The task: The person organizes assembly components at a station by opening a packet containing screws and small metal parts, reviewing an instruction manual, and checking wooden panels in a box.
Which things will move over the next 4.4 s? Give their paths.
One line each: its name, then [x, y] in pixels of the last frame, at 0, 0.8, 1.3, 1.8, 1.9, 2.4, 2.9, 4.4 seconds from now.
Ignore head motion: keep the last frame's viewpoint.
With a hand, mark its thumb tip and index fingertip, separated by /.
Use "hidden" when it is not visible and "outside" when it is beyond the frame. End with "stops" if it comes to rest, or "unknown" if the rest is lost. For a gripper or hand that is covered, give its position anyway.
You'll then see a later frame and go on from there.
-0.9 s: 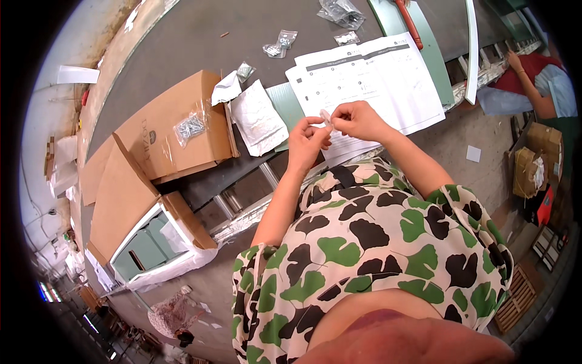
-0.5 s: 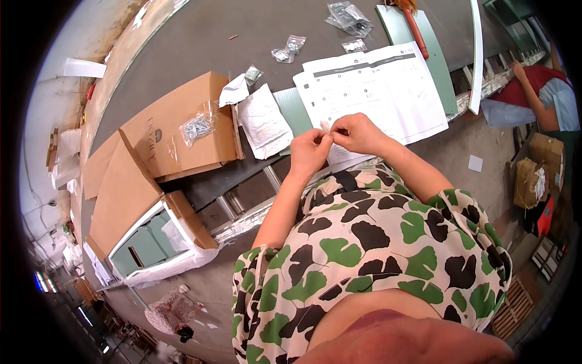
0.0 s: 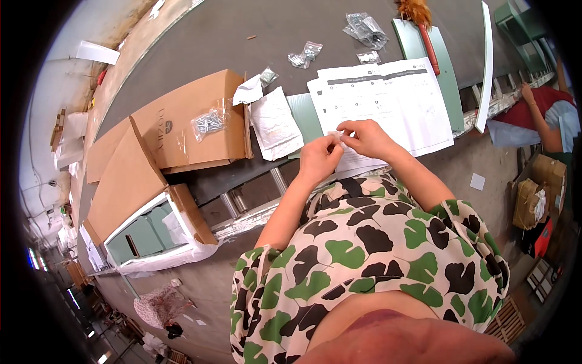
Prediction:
small clear bag of wooden dowels: [335, 138] [314, 128] [285, 115] [287, 108] [294, 106] [316, 116] [320, 125] [343, 131]
small wooden dowel: [252, 37] [252, 37] [255, 37] [275, 74] [294, 86] hidden hidden hidden
left hand: [338, 146]/[336, 146] [320, 134]/[310, 117] [293, 112]/[280, 103] [297, 108]/[284, 99] [305, 108]/[292, 96] [327, 119]/[315, 100] [329, 130]/[318, 114] [343, 129]/[342, 121]
right hand: [345, 138]/[341, 133] [316, 119]/[315, 116] [261, 36]/[261, 32] [278, 69]/[281, 72] [303, 82]/[302, 82] [327, 97]/[327, 87] [397, 114]/[391, 108] [351, 127]/[347, 125]

